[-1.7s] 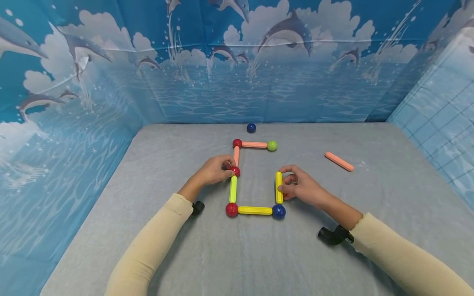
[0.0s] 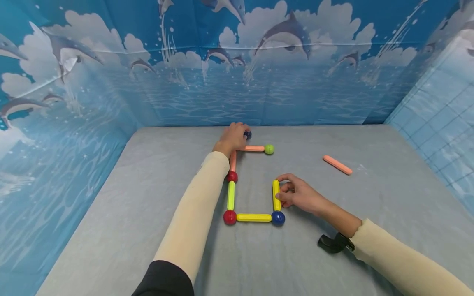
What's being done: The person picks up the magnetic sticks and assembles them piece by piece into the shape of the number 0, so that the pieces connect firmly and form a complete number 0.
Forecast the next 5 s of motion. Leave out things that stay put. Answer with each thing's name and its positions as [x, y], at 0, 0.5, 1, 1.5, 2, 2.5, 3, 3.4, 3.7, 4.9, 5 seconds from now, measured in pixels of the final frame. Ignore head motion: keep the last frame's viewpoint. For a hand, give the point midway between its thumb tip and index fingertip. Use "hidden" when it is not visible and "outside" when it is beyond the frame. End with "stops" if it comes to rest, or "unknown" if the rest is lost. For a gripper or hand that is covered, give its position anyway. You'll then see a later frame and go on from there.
dark blue magnetic ball: [247, 135] [244, 141] [244, 132] [246, 143] [250, 160] [248, 162] [252, 164] [258, 165] [263, 169] [270, 175] [270, 175]
left hand: [255, 134] [252, 139] [253, 131] [256, 143] [258, 159] [260, 163] [262, 163] [267, 165] [272, 168] [278, 176] [278, 176]

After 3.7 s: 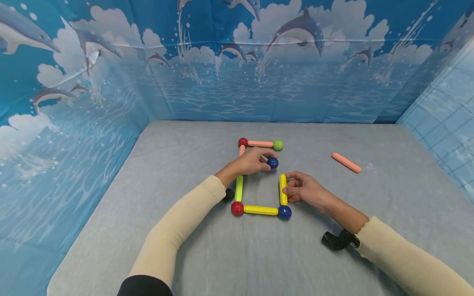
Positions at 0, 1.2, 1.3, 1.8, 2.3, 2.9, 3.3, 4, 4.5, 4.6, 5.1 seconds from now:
dark blue magnetic ball: [273, 163] [279, 169] stops
left hand: [281, 163] [287, 171] [287, 171] [255, 166] [252, 171] stops
right hand: [290, 182] [288, 183] [288, 183] [290, 184] [292, 184] [291, 185] [291, 186] [311, 165] [350, 148] [352, 152] [349, 158]

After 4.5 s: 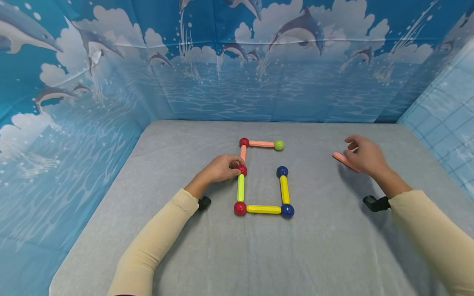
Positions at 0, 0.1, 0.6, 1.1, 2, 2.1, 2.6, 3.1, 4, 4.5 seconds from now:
salmon pink magnetic stick: [346, 162] [346, 162] [345, 162] [344, 164] [341, 170] [339, 168] [331, 161] [304, 153] [283, 153] [282, 154]
right hand: [351, 147] [353, 151] [351, 158] [349, 160] [341, 164] [340, 161] [333, 153] [309, 145] [288, 146] [288, 147]

